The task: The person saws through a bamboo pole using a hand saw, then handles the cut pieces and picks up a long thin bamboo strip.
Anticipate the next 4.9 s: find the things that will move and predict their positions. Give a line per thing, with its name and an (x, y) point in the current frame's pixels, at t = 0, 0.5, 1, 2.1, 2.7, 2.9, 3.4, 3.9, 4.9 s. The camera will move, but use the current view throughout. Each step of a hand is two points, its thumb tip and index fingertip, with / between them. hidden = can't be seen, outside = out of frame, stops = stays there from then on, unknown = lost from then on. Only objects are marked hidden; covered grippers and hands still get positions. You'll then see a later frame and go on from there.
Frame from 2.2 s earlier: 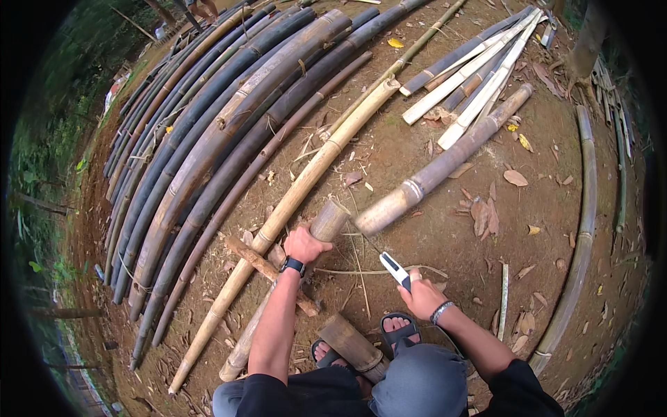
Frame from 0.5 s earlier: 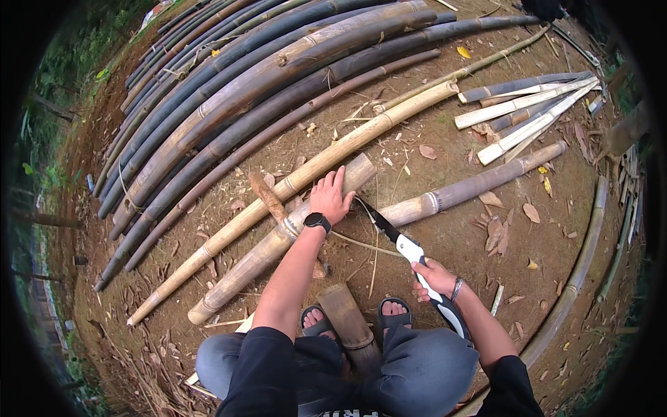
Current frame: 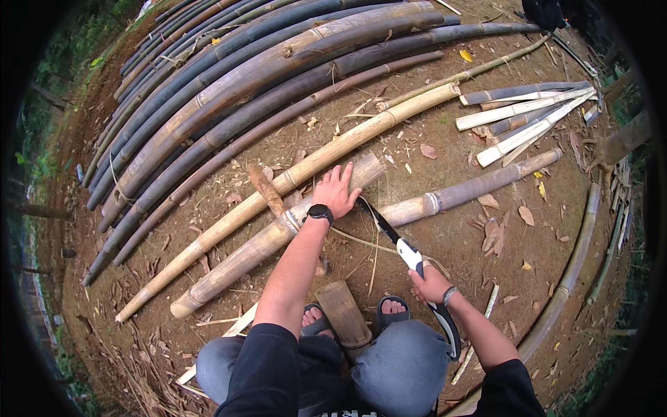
hand saw with white and black handle: (406, 251) (409, 249) (400, 242) (404, 243) (393, 238) (391, 231) (399, 227) (394, 229) (439, 275)
thick tan bamboo section: (281, 231) (276, 230) (283, 217) (297, 229) (283, 225) (280, 221) (280, 220) (277, 216) (268, 218)
left hand: (358, 190)/(348, 162) (341, 210)/(337, 166) (334, 203)/(323, 172) (371, 201)/(357, 170) (352, 201)/(336, 173) (347, 195)/(330, 170) (347, 193)/(329, 169) (343, 188)/(325, 164) (310, 211)/(279, 163)
right hand: (411, 273)/(416, 273) (410, 264)/(412, 274) (401, 264)/(412, 261) (413, 250)/(404, 266) (400, 258)/(412, 252) (400, 250)/(412, 243) (407, 235)/(400, 252) (398, 248)/(407, 247) (458, 306)/(460, 304)

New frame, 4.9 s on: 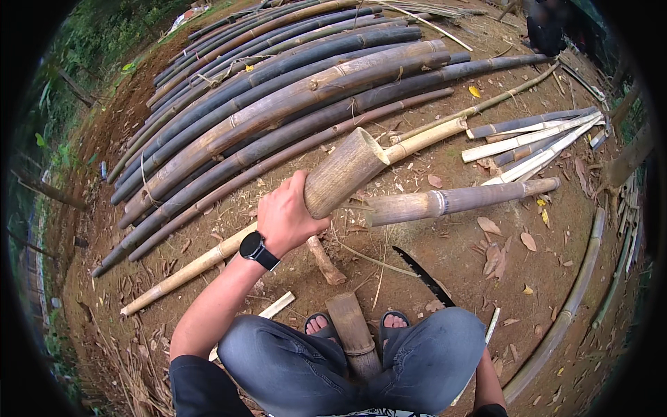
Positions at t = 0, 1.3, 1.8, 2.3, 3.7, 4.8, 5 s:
hand saw with white and black handle: (442, 296) (460, 287) stops
thick tan bamboo section: (292, 219) (249, 245) (241, 248) (274, 229) (296, 237) (295, 215) (299, 213)
purplish-grey bamboo section: (468, 198) (468, 198) (468, 198) (468, 198) (508, 206) (473, 202) (473, 202)
left hand: (327, 217)/(305, 176) (307, 235)/(276, 187) (305, 231)/(273, 184) (306, 226)/(279, 186) (332, 223)/(315, 183) (348, 196)/(335, 178) (348, 196)/(336, 172)
right hand: (460, 327)/(462, 326) (358, 233)/(359, 227) (351, 236)/(352, 229) (354, 236)/(353, 221) (496, 193)/(495, 202) (478, 289)/(486, 283) (470, 314)/(477, 306)

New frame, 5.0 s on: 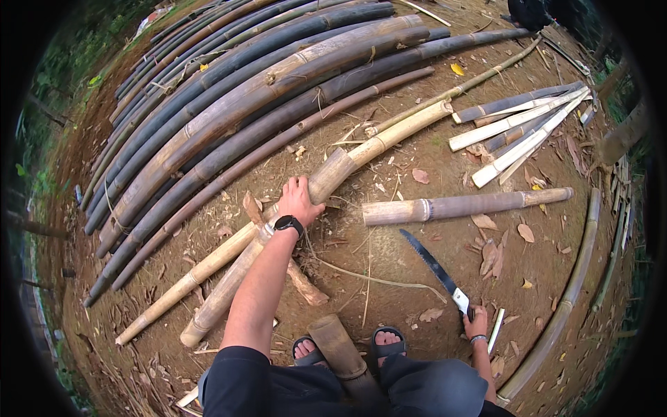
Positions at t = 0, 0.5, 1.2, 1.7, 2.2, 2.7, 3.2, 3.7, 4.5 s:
hand saw with white and black handle: (457, 296) (457, 301) (429, 284) (412, 278) (408, 270) (402, 266) (410, 288) (410, 280) (464, 313)
left hand: (320, 206)/(303, 180) (331, 211)/(338, 188) (355, 214)/(351, 212) (355, 213)/(353, 210) (358, 209)/(356, 207) (354, 207)/(351, 208) (350, 223)/(348, 220) (349, 233)/(348, 231) (341, 252)/(340, 241)
right hand: (467, 315)/(474, 306) (459, 319)/(469, 315) (432, 292)/(435, 297) (416, 286)/(419, 294) (408, 279)/(416, 285) (403, 276)/(417, 278) (410, 299)/(422, 300) (411, 292)/(430, 287) (463, 318)/(465, 322)

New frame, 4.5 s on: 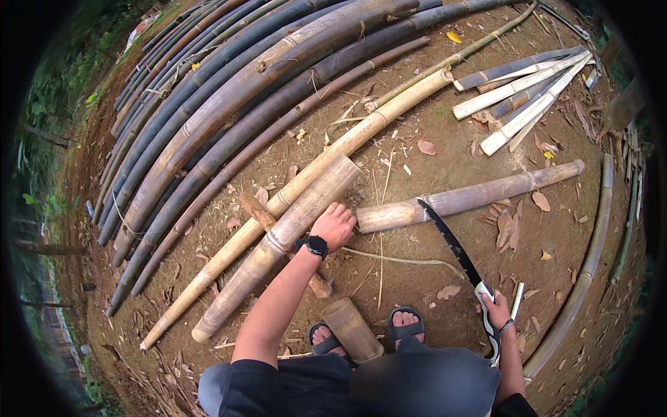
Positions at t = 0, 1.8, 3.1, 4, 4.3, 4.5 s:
thick tan bamboo section: (276, 243) (276, 243) (276, 243) (269, 279) (247, 254) (221, 245)
left hand: (351, 233)/(349, 222) (361, 217)/(348, 226) (389, 235)/(383, 211) (367, 214)/(342, 202) (325, 174)/(305, 165) (279, 153)/(262, 148)
right hand: (482, 294)/(484, 298) (378, 221)/(380, 207) (423, 191)/(424, 191) (398, 258)/(402, 251) (343, 316)/(344, 309) (324, 368)/(325, 365)

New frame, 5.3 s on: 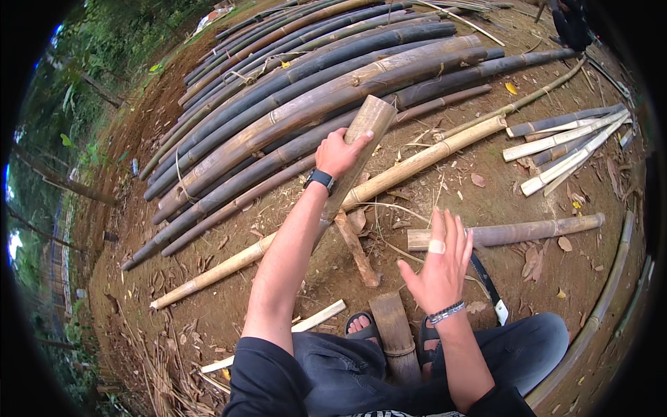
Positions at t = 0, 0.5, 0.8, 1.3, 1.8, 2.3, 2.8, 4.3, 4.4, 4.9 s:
thick tan bamboo section: (324, 208) (330, 214) (331, 214) (332, 217) (333, 216) (336, 213) (350, 239) (364, 228) stops
left hand: (371, 135)/(351, 137) (389, 139)/(368, 139) (392, 142)/(370, 141) (394, 145)/(371, 145) (394, 148)/(372, 145) (394, 149)/(369, 148) (418, 182)/(398, 179) (377, 230)/(378, 196) (376, 230)/(377, 195) (373, 229)/(372, 194)
right hand: (407, 262)/(436, 215) (361, 214)/(362, 208) (359, 223)/(365, 225) (353, 222)/(352, 227) (364, 223)/(365, 226) (371, 217)/(374, 210) (470, 252)/(465, 235) (497, 321)/(501, 293) stops

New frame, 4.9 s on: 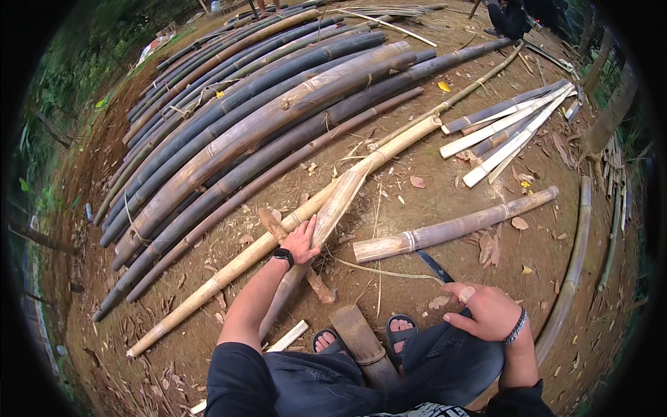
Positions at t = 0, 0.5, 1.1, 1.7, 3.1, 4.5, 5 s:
thick tan bamboo section: (307, 246) (315, 250) (295, 280) (291, 298) (307, 256) (319, 282) (319, 282)
long thin split bamboo slat: (273, 349) (273, 349) (273, 349) (273, 349) (248, 367) (211, 366) (277, 281)
left hand: (319, 249)/(312, 215) (321, 262)/(305, 221) (275, 327)/(244, 321) (271, 359)/(274, 366) (287, 353)/(275, 343) (235, 339)/(220, 327) (295, 237)/(304, 246)
right hand: (450, 317)/(450, 290) (449, 321)/(451, 294) (474, 300)/(463, 271) (344, 270)/(314, 254) (314, 261)/(295, 248) (296, 264)/(285, 238) (326, 180)/(323, 173)

